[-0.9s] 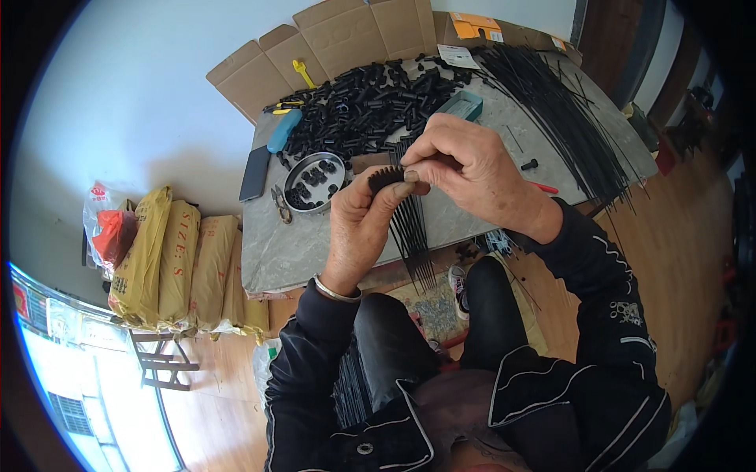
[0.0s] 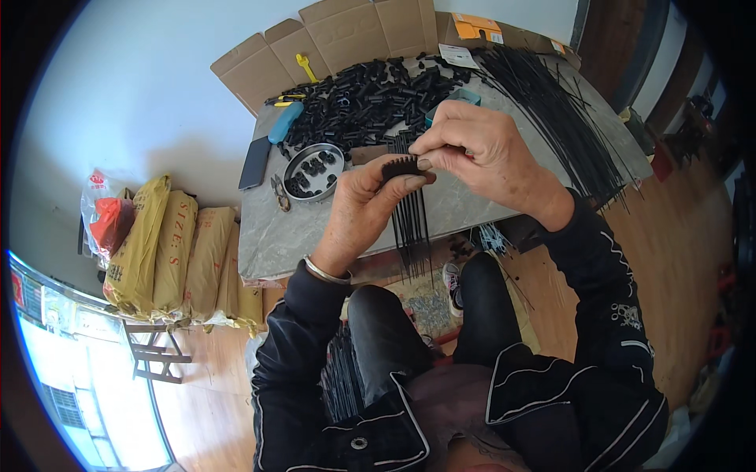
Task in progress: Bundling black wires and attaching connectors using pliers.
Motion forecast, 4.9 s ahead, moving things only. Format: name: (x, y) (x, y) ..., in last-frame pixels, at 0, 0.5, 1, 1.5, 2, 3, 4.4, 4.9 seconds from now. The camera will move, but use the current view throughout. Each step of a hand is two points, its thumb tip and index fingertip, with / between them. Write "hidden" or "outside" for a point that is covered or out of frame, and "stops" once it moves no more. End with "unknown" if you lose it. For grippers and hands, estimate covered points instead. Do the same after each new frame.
bundle of black wire ribs: (409, 215) (404, 217) (402, 219) (403, 220) (401, 218) (417, 191) (407, 193) (412, 195)
thin metal threading wire: hidden (410, 159) (405, 159) (402, 159) (391, 155) (419, 123) (477, 181) (472, 179)
left hand: (415, 176)/(422, 164) (407, 191)/(406, 160) (409, 195)/(408, 177) (413, 201)/(410, 182) (412, 196)/(410, 182) (435, 244)/(415, 187) (433, 258)/(417, 198) unknown
right hand: (429, 156)/(423, 148) (405, 178)/(411, 156) (395, 179)/(408, 155) (390, 179)/(408, 157) (381, 178)/(392, 155) (450, 118)/(448, 115) (433, 108)/(433, 103) (418, 149)/(411, 144)

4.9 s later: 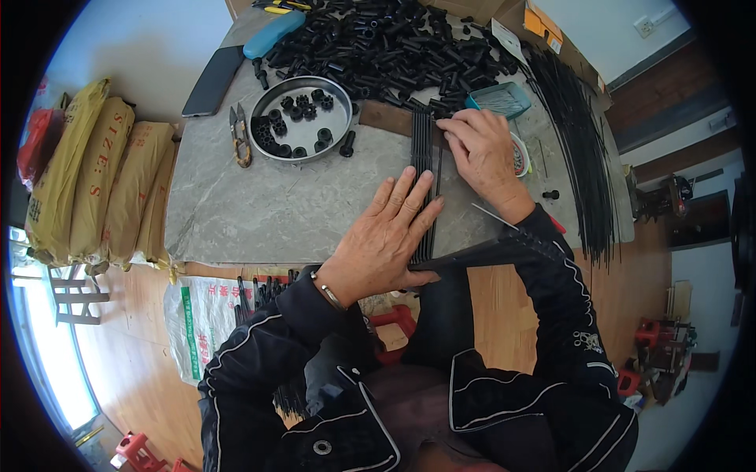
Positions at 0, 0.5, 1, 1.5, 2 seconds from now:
thin metal threading wire: (514, 208) (508, 203) (487, 189) (448, 202) (420, 214)
right hand: (453, 135)/(447, 125) (429, 124)/(437, 119) (437, 115)/(438, 109) (446, 115)/(447, 111) (450, 117)/(446, 104)

